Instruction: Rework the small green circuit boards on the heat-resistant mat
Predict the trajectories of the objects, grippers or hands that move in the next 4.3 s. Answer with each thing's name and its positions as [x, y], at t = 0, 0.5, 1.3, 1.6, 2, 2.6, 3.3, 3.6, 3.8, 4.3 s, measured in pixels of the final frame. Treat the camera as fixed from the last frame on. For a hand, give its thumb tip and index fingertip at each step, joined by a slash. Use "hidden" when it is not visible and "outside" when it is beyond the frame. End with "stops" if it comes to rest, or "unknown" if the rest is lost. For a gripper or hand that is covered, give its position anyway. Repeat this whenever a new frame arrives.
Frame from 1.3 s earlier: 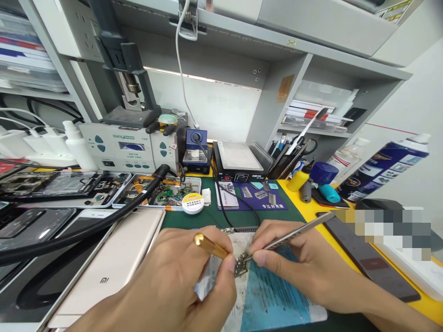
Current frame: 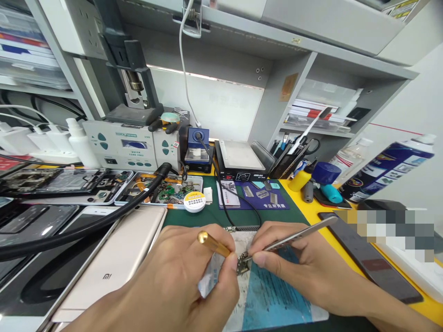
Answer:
gold-handled precision knife: [216, 245] [216, 245] [216, 246] [216, 246] [217, 246] [214, 245] [207, 243] [211, 245] stops
silver metal tweezers: [291, 237] [290, 237] [291, 237] [291, 237] [289, 228] [286, 219] [292, 219] [292, 223] [291, 225] [289, 227]
left hand: [225, 253]/[235, 261] [223, 253]/[233, 262] [226, 254]/[236, 261] [224, 257]/[234, 265] [225, 253]/[235, 262] [227, 251]/[235, 263] [239, 246]/[232, 243] [229, 251]/[231, 260] [224, 248]/[230, 260] [223, 252]/[230, 264]
right hand: [256, 253]/[252, 260] [255, 251]/[254, 259] [256, 254]/[253, 260] [255, 252]/[254, 258] [254, 238]/[257, 253] [254, 230]/[258, 243] [260, 229]/[266, 242] [261, 232]/[266, 248] stops

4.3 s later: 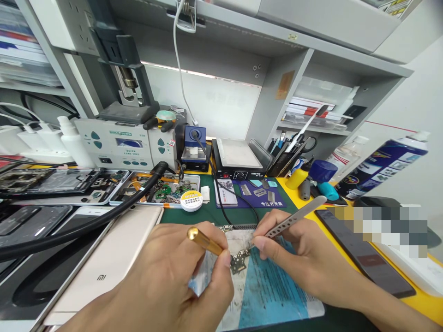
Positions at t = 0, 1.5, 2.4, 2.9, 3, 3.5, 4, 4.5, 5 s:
gold-handled precision knife: [208, 243] hidden [180, 221] [189, 214] [213, 242] [255, 297] [255, 296] [248, 283] [195, 205]
silver metal tweezers: [286, 224] [285, 217] [286, 211] [300, 211] [299, 211] [298, 218] [299, 221] [300, 215] [297, 212]
left hand: [219, 251]/[226, 263] [222, 252]/[232, 259] [202, 227]/[218, 226] [203, 215]/[220, 226] [219, 240]/[231, 236] [240, 262]/[249, 266] [237, 258]/[250, 261] [235, 254]/[246, 257] [231, 211]/[216, 236]
right hand: [256, 233]/[260, 247] [256, 228]/[262, 245] [257, 220]/[262, 232] [267, 216]/[268, 228] [267, 215]/[268, 230] [261, 233]/[265, 234] [264, 231]/[264, 236] [269, 218]/[267, 228] [273, 213]/[269, 224]

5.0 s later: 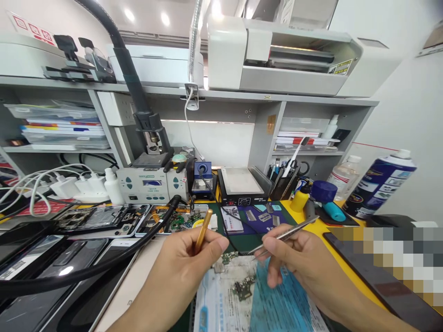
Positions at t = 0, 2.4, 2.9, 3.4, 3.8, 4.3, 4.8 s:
gold-handled precision knife: [203, 232] hidden hidden hidden [213, 245] [207, 238] [207, 243]
silver metal tweezers: [284, 235] [287, 231] [283, 235] [285, 242] [286, 243] [280, 245] [278, 257]
right hand: [263, 237]/[265, 247] [264, 234]/[262, 242] [263, 237]/[262, 250] [260, 246]/[257, 254] [257, 247]/[265, 280] [257, 250]/[263, 279] [254, 268]/[254, 284]

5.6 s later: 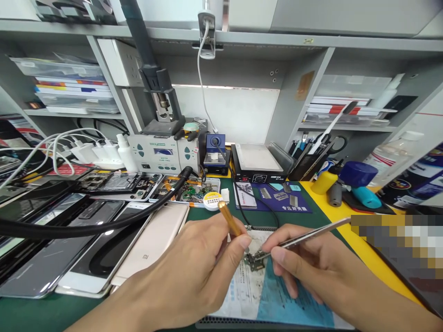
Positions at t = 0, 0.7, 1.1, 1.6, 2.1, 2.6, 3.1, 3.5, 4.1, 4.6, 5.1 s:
gold-handled precision knife: [233, 224] [238, 231] [237, 231] [237, 237] [240, 238] [239, 234] [239, 234] [235, 227] [234, 231] [239, 243] [236, 240]
left hand: [243, 241]/[245, 249] [247, 247]/[246, 247] [246, 248]/[244, 250] [246, 251]/[249, 251] [246, 252]/[248, 252] [246, 251]/[246, 251] [246, 251]/[247, 250] [243, 244]/[240, 252] [241, 246]/[244, 252] [245, 258]/[246, 263] [246, 254]/[248, 262]
right hand: [269, 245]/[265, 260] [268, 246]/[264, 267] [269, 248]/[273, 279] [268, 247]/[268, 274] [268, 248]/[269, 272] [268, 248]/[273, 280] [268, 248]/[274, 280] [269, 246]/[266, 268] [267, 247]/[269, 272] [268, 246]/[265, 265] [268, 246]/[263, 262]

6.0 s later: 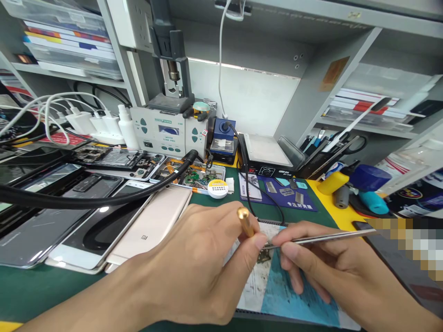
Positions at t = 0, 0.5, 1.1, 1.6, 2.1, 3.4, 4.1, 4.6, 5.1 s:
gold-handled precision knife: [247, 225] [249, 227] [250, 228] [247, 226] [245, 228] [245, 231] [244, 230] [244, 232] [244, 234]
silver metal tweezers: [319, 239] [328, 245] [325, 240] [327, 228] [323, 233] [326, 239] [333, 229] [325, 234] [324, 239]
left hand: [254, 244]/[258, 249] [257, 244]/[256, 251] [257, 244]/[254, 253] [257, 243]/[257, 251] [258, 244]/[257, 257] [260, 244]/[257, 263] stops
right hand: [282, 240]/[273, 254] [281, 245]/[271, 257] [285, 244]/[279, 264] [284, 232]/[276, 248] [288, 235]/[278, 249] [283, 241]/[272, 255] [288, 230]/[280, 245] [288, 237]/[284, 258] [285, 241]/[288, 272]

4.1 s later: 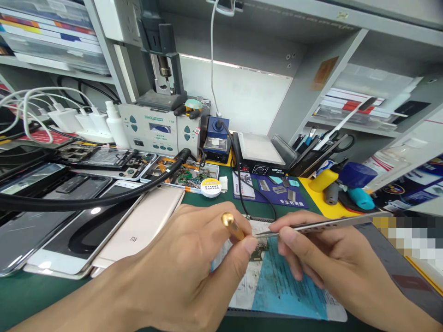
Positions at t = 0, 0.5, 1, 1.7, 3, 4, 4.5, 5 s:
silver metal tweezers: [320, 225] [314, 230] [313, 235] [307, 234] stops
left hand: [248, 242]/[247, 257] [249, 244]/[247, 261] [249, 244]/[248, 260] [246, 238]/[248, 250] [242, 235]/[241, 258] [248, 239]/[251, 259] stops
right hand: [278, 227]/[271, 242] [278, 234]/[275, 255] [275, 238]/[279, 268] [271, 241]/[262, 244] [273, 237]/[268, 247] [274, 238]/[268, 250] [276, 237]/[269, 249] [273, 241]/[286, 272]

